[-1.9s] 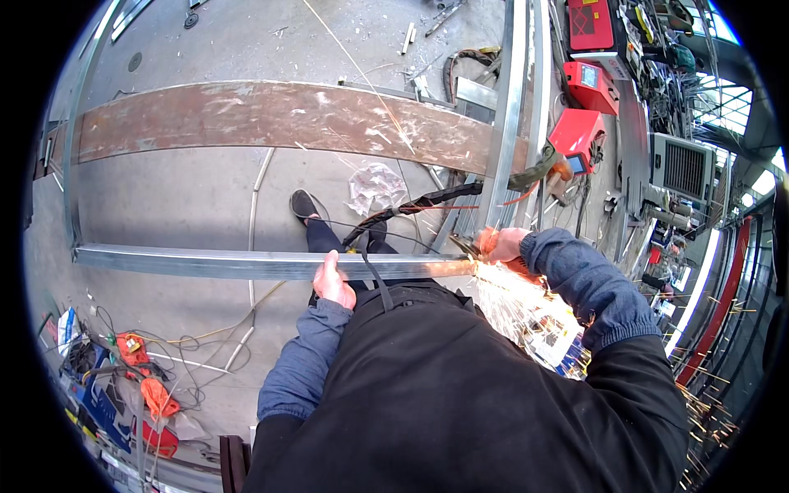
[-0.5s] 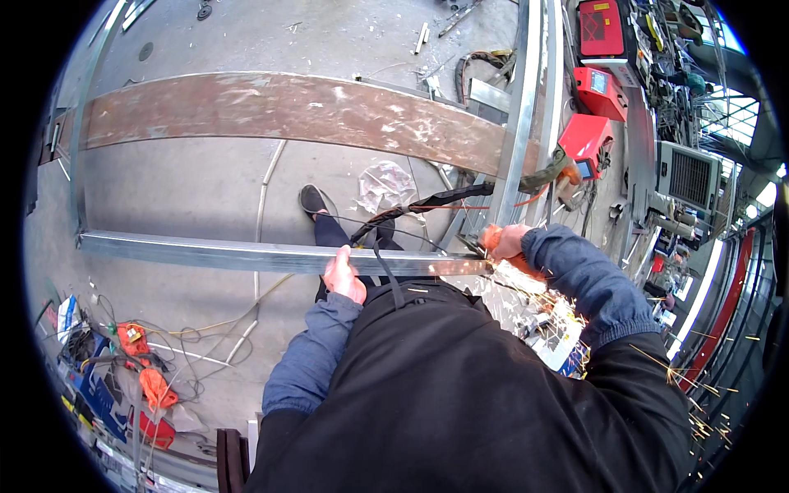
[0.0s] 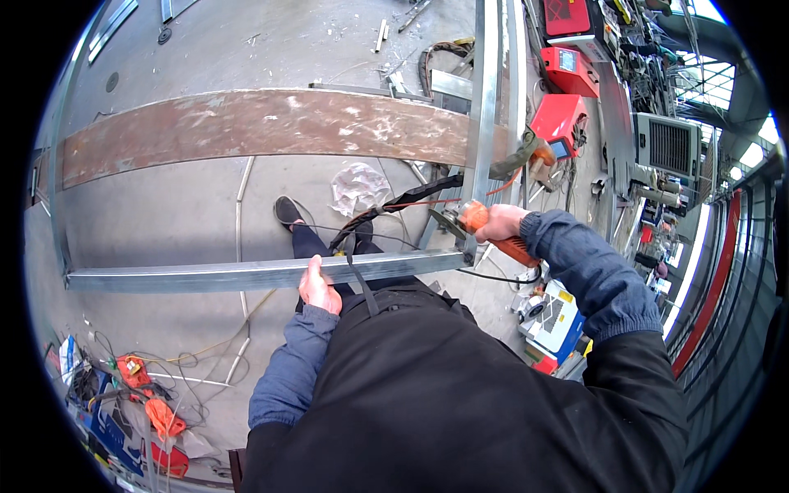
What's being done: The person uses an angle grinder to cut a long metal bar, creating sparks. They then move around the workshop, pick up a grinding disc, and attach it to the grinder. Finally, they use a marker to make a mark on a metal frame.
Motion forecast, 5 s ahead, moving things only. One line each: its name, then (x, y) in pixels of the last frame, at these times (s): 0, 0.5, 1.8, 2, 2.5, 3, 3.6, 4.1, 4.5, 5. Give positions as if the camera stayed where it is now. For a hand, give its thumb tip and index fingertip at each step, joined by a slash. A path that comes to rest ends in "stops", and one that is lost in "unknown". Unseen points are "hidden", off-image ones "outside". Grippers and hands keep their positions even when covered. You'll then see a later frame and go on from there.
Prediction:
rectangular steel tube frame: (271, 274) (270, 275) (247, 274) (217, 271) (200, 273) (200, 270) (202, 270) (205, 270) (227, 272) (276, 276)
right hand: (479, 239)/(495, 231) (477, 250)/(490, 238) (472, 247)/(478, 237) (475, 244)/(475, 237) (483, 241)/(488, 232) (486, 230)/(488, 225) (482, 228)/(481, 222) (476, 225)/(473, 218) (467, 230)/(455, 224) (486, 233)/(479, 228)

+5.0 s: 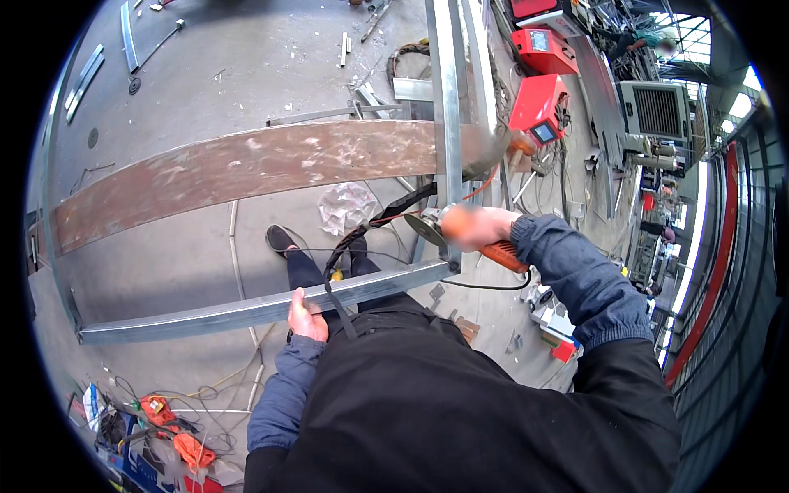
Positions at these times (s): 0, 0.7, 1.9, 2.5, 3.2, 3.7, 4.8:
orange angle grinder: (469, 233) (463, 243) (454, 240) (451, 239) (450, 239) (462, 236) (436, 232)
rectangular steel tube frame: (271, 308) (269, 309) (255, 311) (253, 311) (248, 312) (228, 314) (228, 313)
left hand: (300, 289)/(303, 286) (299, 289)/(304, 285) (305, 289)/(305, 285) (306, 289)/(307, 286) (310, 289)/(310, 288) stops
right hand: (464, 242)/(458, 237) (458, 258)/(470, 246) (455, 257)/(462, 241) (452, 257)/(461, 243) (449, 258)/(457, 245) (453, 246)/(465, 241) (433, 244)/(444, 233)

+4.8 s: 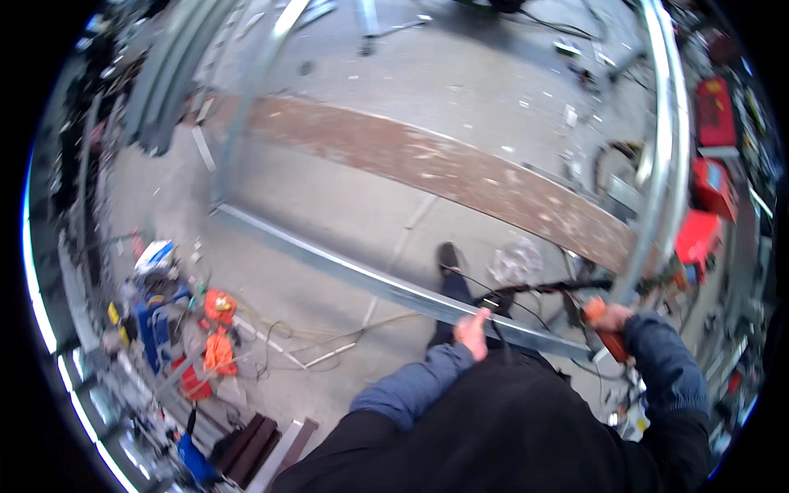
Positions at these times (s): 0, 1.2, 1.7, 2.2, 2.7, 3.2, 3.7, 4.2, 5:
orange angle grinder: (598, 318) (623, 365) (621, 370) (627, 373) (625, 375) (620, 392) (629, 375) (622, 338) (603, 326)
rectangular steel tube frame: (394, 290) (463, 321) (456, 316) (448, 305) (453, 303) (448, 294) (450, 299) (435, 305) (422, 308)
left hand: (486, 313)/(481, 312) (456, 305)/(457, 306) (447, 295)/(451, 300) (440, 284)/(443, 288) (440, 279)/(443, 285) (437, 271)/(440, 281) (438, 276)/(441, 284) (427, 286)/(428, 289) (439, 300)/(442, 302)
right hand: (592, 327)/(601, 322) (617, 374)/(615, 368) (617, 377)/(615, 370) (622, 380)/(621, 371) (621, 382)/(623, 369) (615, 401)/(620, 385) (622, 389)/(627, 370) (619, 356)/(629, 339) (597, 339)/(598, 333)

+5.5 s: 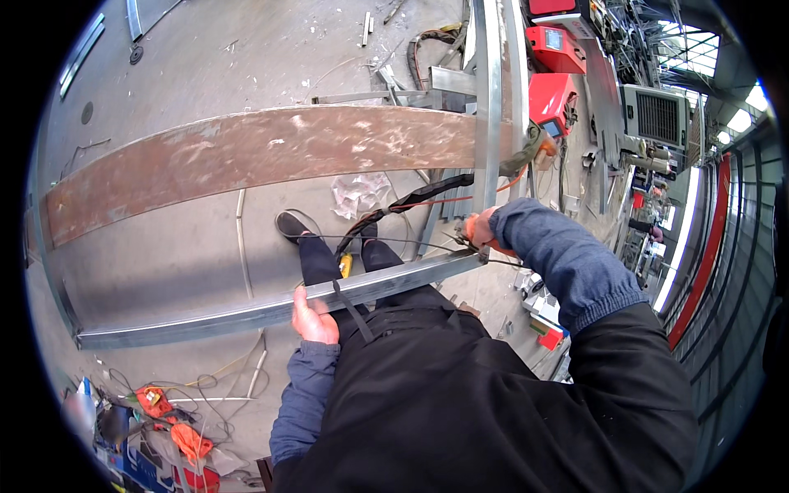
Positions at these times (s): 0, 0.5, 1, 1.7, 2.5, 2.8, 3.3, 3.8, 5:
orange angle grinder: (478, 232) (477, 233) (481, 232) (476, 233) (507, 214) (536, 228) (531, 248) (538, 253) (546, 270)
rectangular steel tube frame: (281, 307) (275, 309) (261, 309) (251, 310) (298, 298) (320, 295) (316, 295) (310, 290) (302, 279)
left hand: (300, 289)/(302, 286) (303, 288)/(303, 284) (305, 287)/(303, 287) (306, 286)/(304, 284) (289, 289)/(291, 290) (286, 292)/(286, 292) (274, 289)/(277, 287) (271, 288)/(272, 288) (264, 265)/(277, 274)
right hand: (483, 247)/(479, 240) (481, 246)/(482, 241) (482, 244)/(481, 241) (480, 248)/(482, 244) (506, 225)/(499, 223) (539, 241)/(528, 232) (532, 256)/(524, 247) (537, 262)/(529, 252) (546, 278)/(539, 267)

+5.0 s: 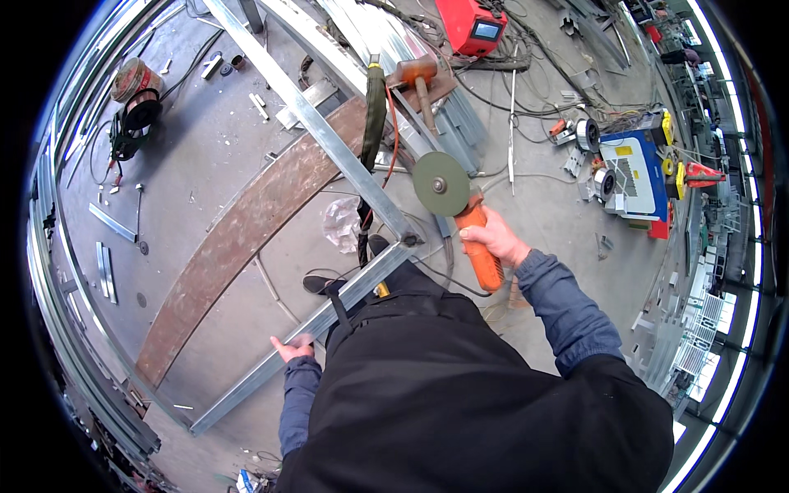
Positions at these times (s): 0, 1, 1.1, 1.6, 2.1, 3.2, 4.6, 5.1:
orange angle grinder: (467, 218) (492, 223) (494, 222) (477, 220) (461, 207) (172, 397) (159, 398) (178, 398)
rectangular steel tube frame: (311, 329) (309, 325) (308, 326) (302, 332) (289, 351) (242, 385) (237, 394) (229, 400)
left hand: (271, 335)/(293, 333) (275, 333)/(284, 330) (274, 334)/(283, 330) (272, 333)/(286, 330) (311, 331)/(291, 329) (233, 379)/(242, 373) (233, 384)/(234, 387) (223, 389)/(232, 391)
right hand: (464, 231)/(463, 218) (489, 235)/(486, 222) (491, 237)/(488, 224) (476, 237)/(472, 224) (461, 220)/(456, 203) (173, 407)/(177, 391) (163, 401)/(158, 390) (181, 398)/(176, 391)

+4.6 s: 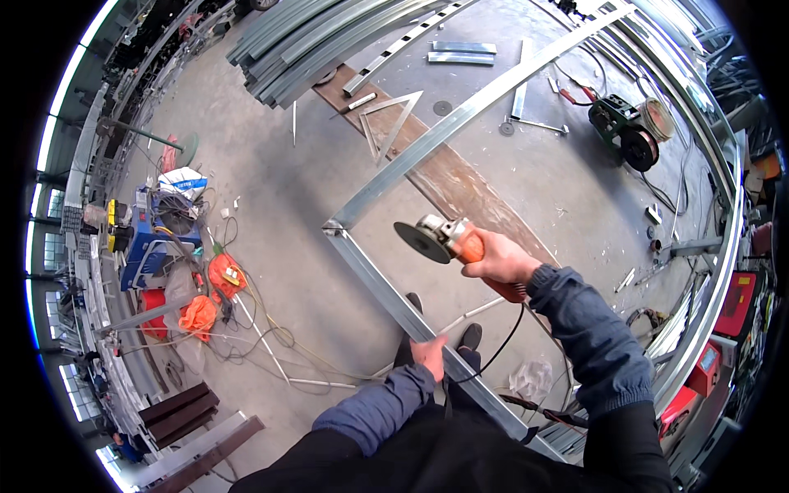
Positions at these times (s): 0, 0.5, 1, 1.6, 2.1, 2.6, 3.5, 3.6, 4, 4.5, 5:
orange angle grinder: (461, 248) (407, 230) (406, 230) (407, 240) (397, 239) stops
rectangular steel tube frame: (422, 334) (412, 324) (411, 323) (405, 334) (406, 332) (409, 332) (413, 329) stops
left hand: (443, 338)/(431, 331) (449, 337)/(429, 331) (451, 344)/(434, 333) (448, 357)/(433, 350) (447, 354)/(430, 348) (447, 350)/(429, 344) stops
right hand: (472, 272)/(472, 245) (416, 247)/(417, 229) (414, 246)/(415, 228) (418, 255)/(417, 237) (409, 252)/(408, 235) (405, 251)/(405, 233) stops

